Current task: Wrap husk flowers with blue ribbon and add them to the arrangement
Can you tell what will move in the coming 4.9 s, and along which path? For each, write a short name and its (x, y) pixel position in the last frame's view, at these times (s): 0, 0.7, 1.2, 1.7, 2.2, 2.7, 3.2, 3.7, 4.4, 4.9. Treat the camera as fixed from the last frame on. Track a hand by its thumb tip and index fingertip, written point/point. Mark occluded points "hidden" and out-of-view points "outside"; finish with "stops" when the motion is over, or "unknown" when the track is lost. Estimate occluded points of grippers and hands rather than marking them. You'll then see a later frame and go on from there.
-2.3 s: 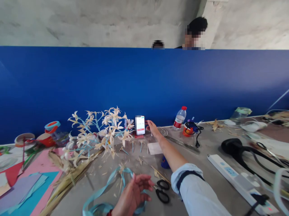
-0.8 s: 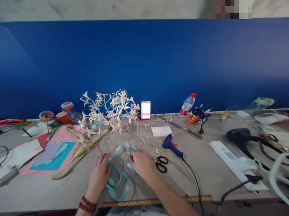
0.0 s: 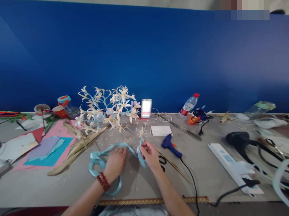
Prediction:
light blue ribbon: (115, 157) (110, 157) (107, 155) (106, 154) (107, 154) (108, 153) (108, 154) (108, 153) (109, 151) (108, 155)
cream husk flower: (141, 133) (139, 135) (128, 139) (121, 143) (124, 145) (124, 144) (123, 142) (119, 146) (122, 144) (127, 139)
left hand: (127, 157)/(131, 155) (136, 146)/(138, 145) (133, 147)/(133, 147) (131, 150)/(131, 148) (134, 151)/(133, 148) (133, 150)/(132, 148) (133, 150)/(131, 149) (131, 149)/(131, 147) (128, 152)/(129, 151) (134, 151)/(133, 151)
right hand: (140, 146)/(142, 149) (138, 149)/(139, 150) (135, 157)/(139, 156) (135, 171)/(133, 169) (139, 158)/(140, 155) (142, 162)/(138, 162) (137, 170)/(133, 172) (142, 187)/(139, 177) (144, 157)/(144, 156) (143, 145)/(144, 148)

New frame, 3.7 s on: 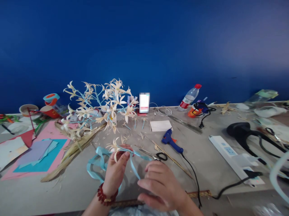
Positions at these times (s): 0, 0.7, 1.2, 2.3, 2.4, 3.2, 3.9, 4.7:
cream husk flower: (116, 148) (119, 145) (124, 139) (129, 137) stops
left hand: (128, 152)/(128, 149) (125, 155)/(127, 153) (132, 153)/(131, 153) (136, 152)/(136, 151) (136, 152)/(136, 151) (138, 153)/(138, 151) stops
right hand: (142, 197)/(139, 185) (144, 159)/(143, 157) (142, 145)/(143, 147) (143, 140)/(146, 141) (140, 146)/(143, 146) stops

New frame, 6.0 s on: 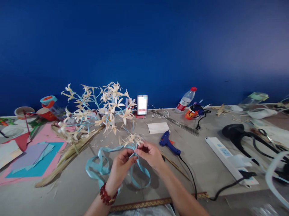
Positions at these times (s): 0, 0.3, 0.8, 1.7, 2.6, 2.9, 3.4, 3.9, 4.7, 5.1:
light blue ribbon: (102, 164) (101, 164) (101, 164) (104, 164) (106, 158) (106, 158) (107, 157) (108, 156) (106, 158) (106, 158)
cream husk flower: (129, 140) (129, 141) (127, 141) (125, 145) (125, 147) (125, 147) (126, 148) (126, 148) (126, 145) (124, 144)
cream husk flower: (136, 140) (136, 140) (134, 141) (132, 145) (130, 148) (130, 148) (131, 149) (131, 150) (130, 147) (128, 145)
blue hot glue gun: (167, 141) (167, 141) (167, 141) (167, 141) (167, 141) (167, 141) (167, 141) (167, 140) (180, 138) (165, 163)
left hand: (138, 156)/(136, 153) (136, 156)/(135, 154) (136, 154)/(135, 154) (136, 158)/(136, 158) (134, 159)/(134, 157) (134, 159)/(133, 158) (134, 159)/(133, 159) (135, 160)/(134, 160) (134, 156)/(133, 156) (131, 155)/(131, 155)
right hand: (136, 151)/(138, 151) (135, 151)/(137, 151) (136, 151)/(136, 150) (137, 160)/(139, 165) (138, 162)/(141, 166) (138, 162)/(141, 165) (147, 158)/(146, 157) (171, 147)/(168, 140) (179, 140)/(174, 142) (164, 168)/(157, 168)

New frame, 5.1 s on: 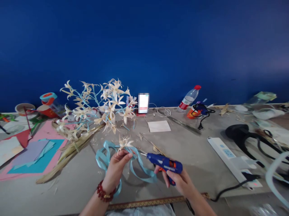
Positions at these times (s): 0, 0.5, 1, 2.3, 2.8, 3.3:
cream husk flower: (124, 143) (124, 144) (124, 144) (123, 150) (126, 150) (127, 151)
cream husk flower: (128, 145) (129, 145) (129, 145) (129, 152) (131, 152) (132, 153)
blue hot glue gun: (166, 164) (158, 168) (159, 169) (163, 160) (162, 157) (159, 155)
left hand: (131, 154)/(131, 154) (133, 155)/(132, 154) (133, 155)/(132, 154) (133, 159)/(134, 158) (137, 161)/(137, 160) (138, 162)/(139, 162)
right hand: (165, 168)/(158, 168) (158, 175)/(153, 171) (159, 176)/(154, 165) (162, 167)/(157, 161) (159, 163)/(154, 164) (155, 159)/(150, 157)

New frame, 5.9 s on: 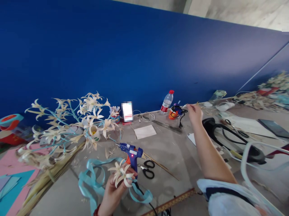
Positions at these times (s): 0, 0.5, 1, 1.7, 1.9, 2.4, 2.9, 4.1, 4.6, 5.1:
light blue ribbon: (92, 179) (89, 181) (88, 183) (88, 181) (88, 181) (87, 183) (88, 182) (90, 179) (90, 180) (91, 182)
cream husk flower: (120, 173) (121, 174) (120, 173) (114, 173) (114, 173) (113, 171) (109, 177) (112, 189) (120, 197) (112, 183)
cream husk flower: (125, 176) (125, 177) (124, 176) (118, 176) (118, 176) (117, 175) (114, 180) (118, 193) (128, 203) (116, 190)
blue hot glue gun: (132, 153) (133, 154) (131, 154) (128, 152) (128, 152) (125, 151) (124, 152) (123, 155) (128, 160) (129, 157)
translucent glue stick: hidden hidden hidden hidden hidden (123, 102) (150, 164) (149, 158) (148, 160) (144, 156)
left hand: (130, 178)/(133, 178) (130, 180)/(134, 179) (130, 180)/(133, 180) (126, 178)/(129, 179) (126, 178)/(128, 180) (124, 177)/(126, 177) (121, 180)/(126, 181) (126, 187)/(130, 186) (134, 193)/(139, 192) (125, 189)/(130, 190)
right hand: (187, 105)/(186, 105) (182, 109)/(184, 105) (134, 126)/(130, 121) (118, 107)/(117, 106) (118, 109)/(117, 110) (131, 95)/(130, 95) (166, 161)/(170, 162) (163, 165)/(154, 159) (154, 160)/(149, 160) (149, 159)/(147, 158)

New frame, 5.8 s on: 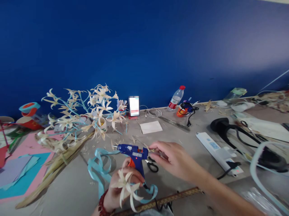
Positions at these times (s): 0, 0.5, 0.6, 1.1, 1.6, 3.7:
cream husk flower: (125, 185) (125, 190) (126, 192) (127, 188) (129, 188) (132, 188)
cream husk flower: (131, 191) (132, 198) (133, 199) (133, 196) (135, 196) (139, 196)
blue hot glue gun: (135, 153) (136, 155) (136, 156) (137, 156) (138, 157) (139, 159)
translucent glue stick: (153, 151) (153, 156) stops
right hand: (152, 154)/(151, 153) (155, 157)/(153, 157) (156, 157)/(154, 157) (157, 157)/(156, 156) (157, 156)/(157, 158) (158, 155)/(160, 158)

